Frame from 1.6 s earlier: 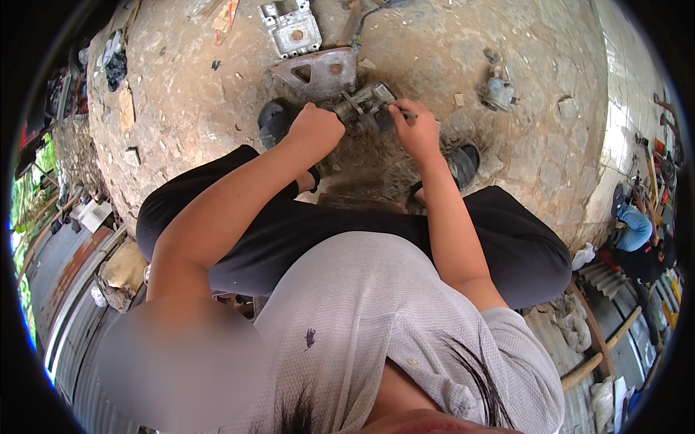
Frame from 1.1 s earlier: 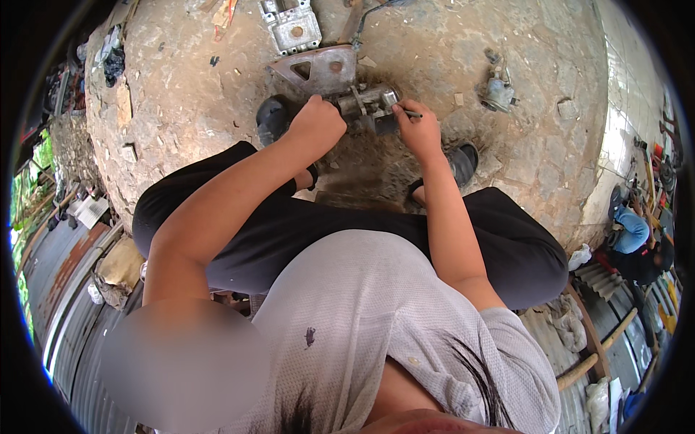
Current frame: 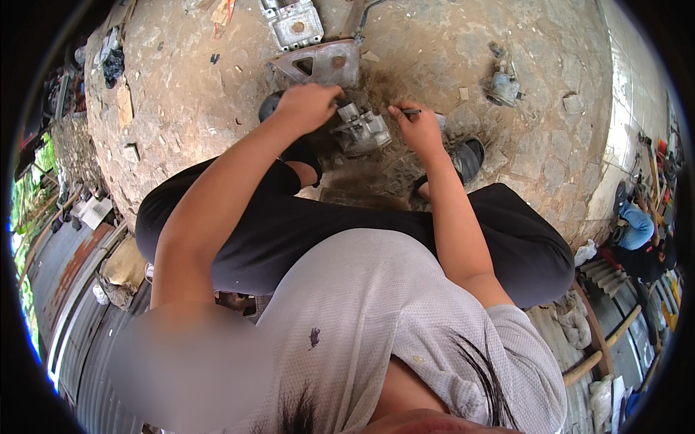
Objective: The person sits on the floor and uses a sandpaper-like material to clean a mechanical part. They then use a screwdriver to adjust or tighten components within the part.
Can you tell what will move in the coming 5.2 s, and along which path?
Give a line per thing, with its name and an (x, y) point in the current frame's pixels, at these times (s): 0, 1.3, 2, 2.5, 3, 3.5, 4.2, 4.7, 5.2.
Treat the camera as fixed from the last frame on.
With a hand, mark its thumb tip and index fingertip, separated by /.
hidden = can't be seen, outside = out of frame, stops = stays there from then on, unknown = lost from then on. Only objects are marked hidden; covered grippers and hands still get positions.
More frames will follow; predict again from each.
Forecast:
thin dark-handled screwdriver: (407, 111) (390, 120) (392, 121) (389, 121) (400, 122) (406, 115) stops
right hand: (390, 109)/(395, 109) (377, 121)/(379, 118) (379, 122)/(383, 119) (381, 120)/(386, 120) (387, 119)/(391, 120) (389, 115)/(392, 117) (386, 114)/(394, 116) (384, 116)/(385, 116) (382, 117)/(386, 120)

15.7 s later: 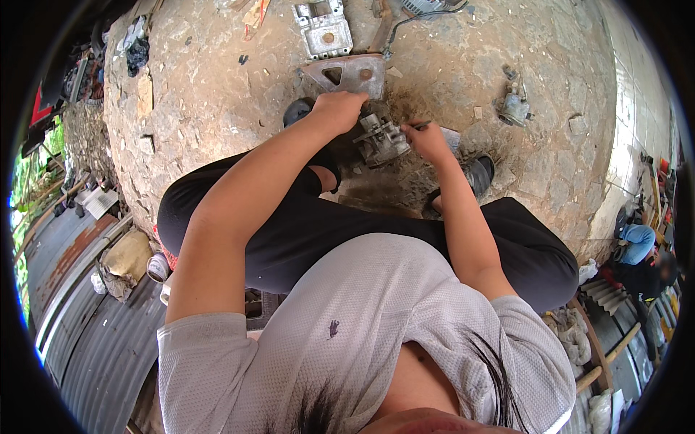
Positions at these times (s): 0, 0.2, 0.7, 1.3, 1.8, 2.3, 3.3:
thin dark-handled screwdriver: (417, 126) (415, 127) (445, 113) (430, 108) (425, 108) (408, 113) (424, 106)
right hand: (402, 123)/(403, 126) (401, 126)/(404, 128) (433, 108)/(435, 109) (430, 101)/(436, 105) (417, 105)/(417, 102) (409, 107)/(407, 105) (417, 103)/(416, 101)

